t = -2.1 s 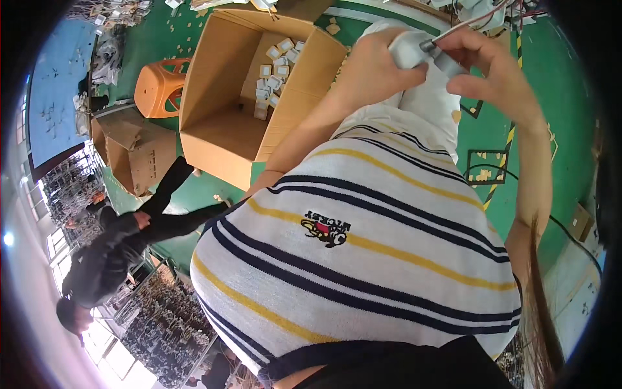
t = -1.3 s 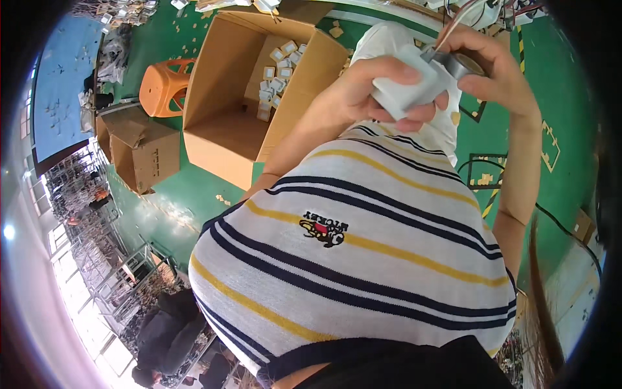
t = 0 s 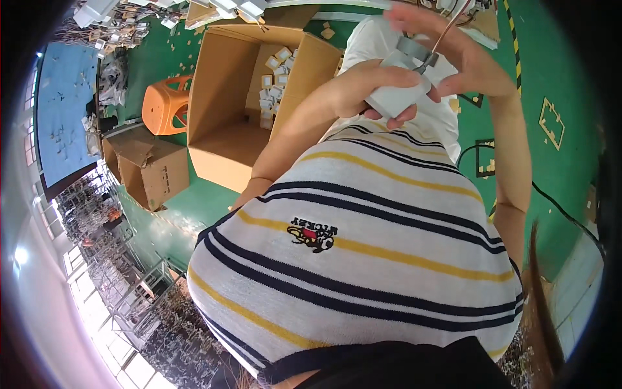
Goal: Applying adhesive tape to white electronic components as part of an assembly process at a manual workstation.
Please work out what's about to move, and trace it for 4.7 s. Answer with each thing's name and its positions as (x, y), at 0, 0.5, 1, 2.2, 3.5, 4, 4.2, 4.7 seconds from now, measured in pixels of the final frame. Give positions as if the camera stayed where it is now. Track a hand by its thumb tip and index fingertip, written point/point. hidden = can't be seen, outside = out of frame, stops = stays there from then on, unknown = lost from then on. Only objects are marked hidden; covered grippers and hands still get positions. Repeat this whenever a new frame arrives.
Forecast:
gray tape roll: (416, 51) (392, 42) (438, 108) hidden (453, 66) (512, 91) (531, 102) (531, 93)
white wired component: (398, 88) (396, 70) (377, 97) hidden hidden hidden hidden hidden
white wired component: hidden hidden hidden hidden hidden (425, 47) (452, 58) (420, 39)
left hand: (416, 78)/(431, 101) (412, 80)/(400, 61) (388, 121)/(395, 93) (445, 21)/outside (396, 37)/(399, 19) (412, 65)/(434, 38) (458, 85)/(473, 40) (443, 86)/(460, 39)
right hand: (444, 76)/(410, 12) (416, 55)/(414, 41) (422, 106)/(427, 101) outside (442, 71)/(435, 50) (471, 88)/(463, 37) (550, 91)/(544, 63) (524, 111)/(522, 62)

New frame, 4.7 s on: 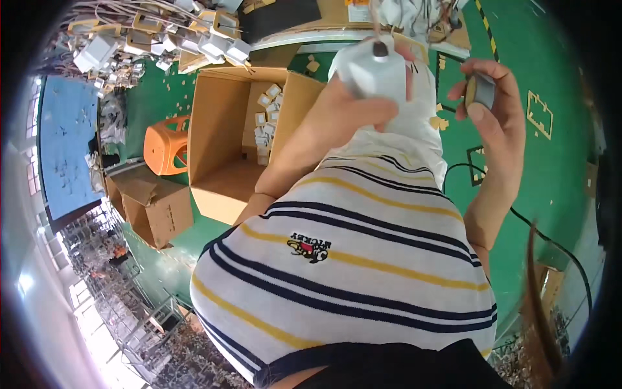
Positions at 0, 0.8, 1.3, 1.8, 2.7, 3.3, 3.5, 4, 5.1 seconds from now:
gray tape roll: (479, 92) (439, 95) (372, 38) (381, 53) (388, 45) (426, 70) (356, 39) (428, 77) (393, 56)
white wired component: (374, 75) (401, 87) (400, 90) (384, 121) (390, 107) (374, 78) (365, 71) (372, 109) (377, 92)
left hand: (398, 111)/(409, 65) (412, 108)/(411, 62) (407, 109)/(424, 84) (361, 119)/(423, 158) (382, 115)/(431, 128) (381, 110)/(395, 89) (380, 89)/(375, 71) (372, 114)/(412, 137) (389, 123)/(400, 104)
right hand: (472, 112)/(469, 67) (440, 133)/(418, 76) (441, 75)/(423, 39) (410, 95)/(398, 77) (426, 48)/(408, 48) (417, 95)/(397, 59) (421, 51)/(398, 59) (430, 106)/(403, 67) (479, 51)/(417, 43)

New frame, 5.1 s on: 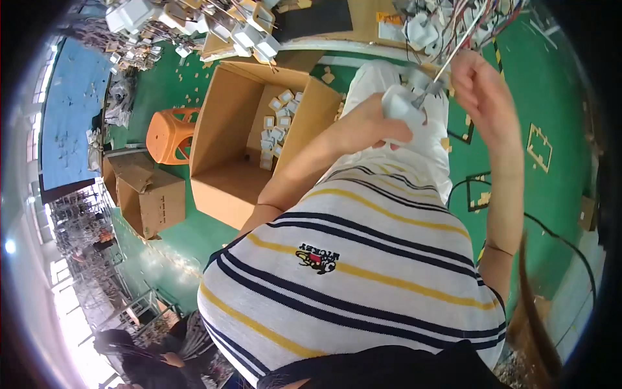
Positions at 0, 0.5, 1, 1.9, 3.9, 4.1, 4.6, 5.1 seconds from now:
gray tape roll: (423, 80) hidden hidden hidden hidden (422, 122) (417, 138) (419, 149)
left hand: (410, 138)/(421, 123) (410, 118)/(386, 90) (420, 91)/(406, 60) (435, 160)/(426, 124) (394, 82)/(395, 79) (388, 105)/(402, 105) (406, 170)/(398, 117) (392, 126)/(353, 99)
right hand: (498, 86)/(447, 72) (422, 88)/(391, 63) (399, 119)/(363, 110) (265, 287)/(268, 287) (429, 76)/(420, 80) (429, 96)/(418, 113) (437, 120)/(429, 146) (408, 137)/(407, 144)

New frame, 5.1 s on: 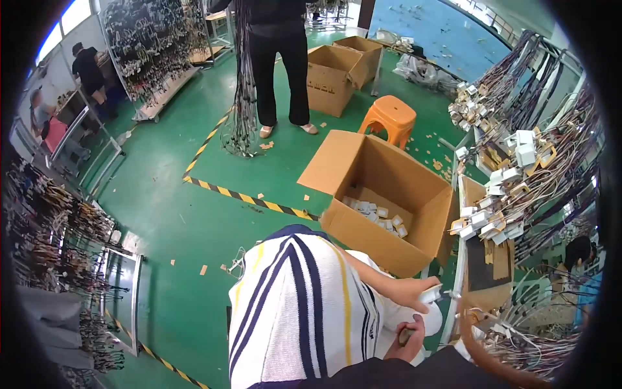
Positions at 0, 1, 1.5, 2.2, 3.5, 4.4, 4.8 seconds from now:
gray tape roll: (405, 336) (400, 321) hidden hidden hidden (395, 301) (437, 316)
white wired component: (431, 294) (426, 288) (421, 292) hidden (417, 259) (427, 267) (440, 277)
left hand: (424, 315)/(439, 289) (439, 289)/(439, 299) (417, 316)/(440, 294) (423, 306)/(444, 280) (421, 291)/(441, 260) (423, 299)/(448, 272) (429, 292)/(453, 273)
right hand: (416, 326)/(407, 327) (410, 323)/(400, 306) (369, 300)/(355, 293) (254, 270)/(242, 269) (246, 294)/(236, 291) (393, 300)/(398, 285) (426, 313)/(448, 305)

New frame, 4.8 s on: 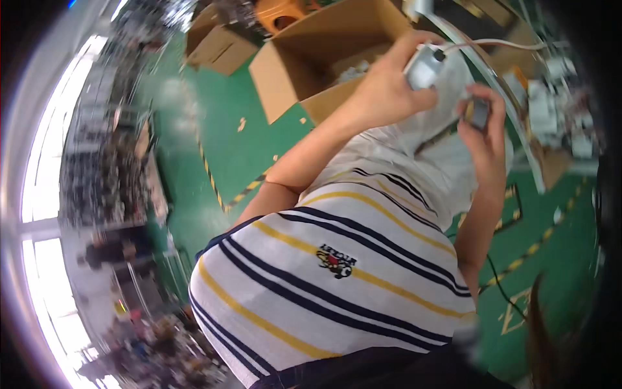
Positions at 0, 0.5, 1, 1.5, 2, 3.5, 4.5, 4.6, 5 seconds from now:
gray tape roll: (476, 112) (498, 148) (498, 125) (491, 55) (506, 84) (509, 115) (511, 105) (512, 109) (485, 116)
white wired component: (426, 67) (464, 129) (472, 107) (479, 92) (481, 103) (485, 115) (470, 124) (469, 108) (472, 125)
left hand: (432, 94)/(434, 51) (455, 151)/(479, 116) (468, 126)/(491, 104) (475, 84)/(496, 122) (465, 93)/(490, 144) (489, 124)/(497, 127) (492, 105)/(496, 142) (479, 107)/(496, 117) (485, 129)/(488, 122)
right hand: (461, 119)/(477, 89) (481, 158)/(507, 123) (478, 146)/(491, 102) (523, 91)/(526, 77) (509, 111)/(504, 90) (544, 123)/(526, 122) (504, 113)/(504, 89) (499, 110)/(502, 94) (493, 138)/(499, 131)

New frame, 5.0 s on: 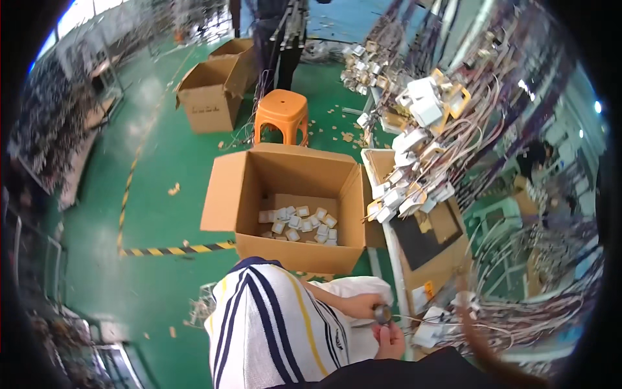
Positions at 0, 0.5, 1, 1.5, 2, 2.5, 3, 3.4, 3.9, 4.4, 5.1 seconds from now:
gray tape roll: (382, 313) hidden hidden hidden hidden (445, 376) (471, 335) outside (424, 366) (432, 373) (406, 364)
white wired component: hidden hidden hidden hidden hidden hidden hidden (429, 367) (384, 356) (422, 334) (417, 326)
left hand: (377, 323)/(383, 317) (384, 321)/(387, 324) (372, 334)/(369, 333) (365, 347)/(366, 346) (392, 224)/(402, 192) (406, 299)/(424, 294) (386, 344)/(392, 348) (393, 372)/(435, 358) (398, 353)/(393, 366) (408, 349)/(431, 344) (417, 317)/(422, 339)
right hand: (381, 331)/(388, 326) (386, 311)/(385, 301) (380, 333)/(378, 322) (413, 362)/(405, 354) outside/(437, 385) (456, 379)/(452, 372) (467, 331)/(472, 331) (420, 386)/outside (408, 357)/(422, 358) (416, 368)/(442, 366) (390, 365)/(417, 357)

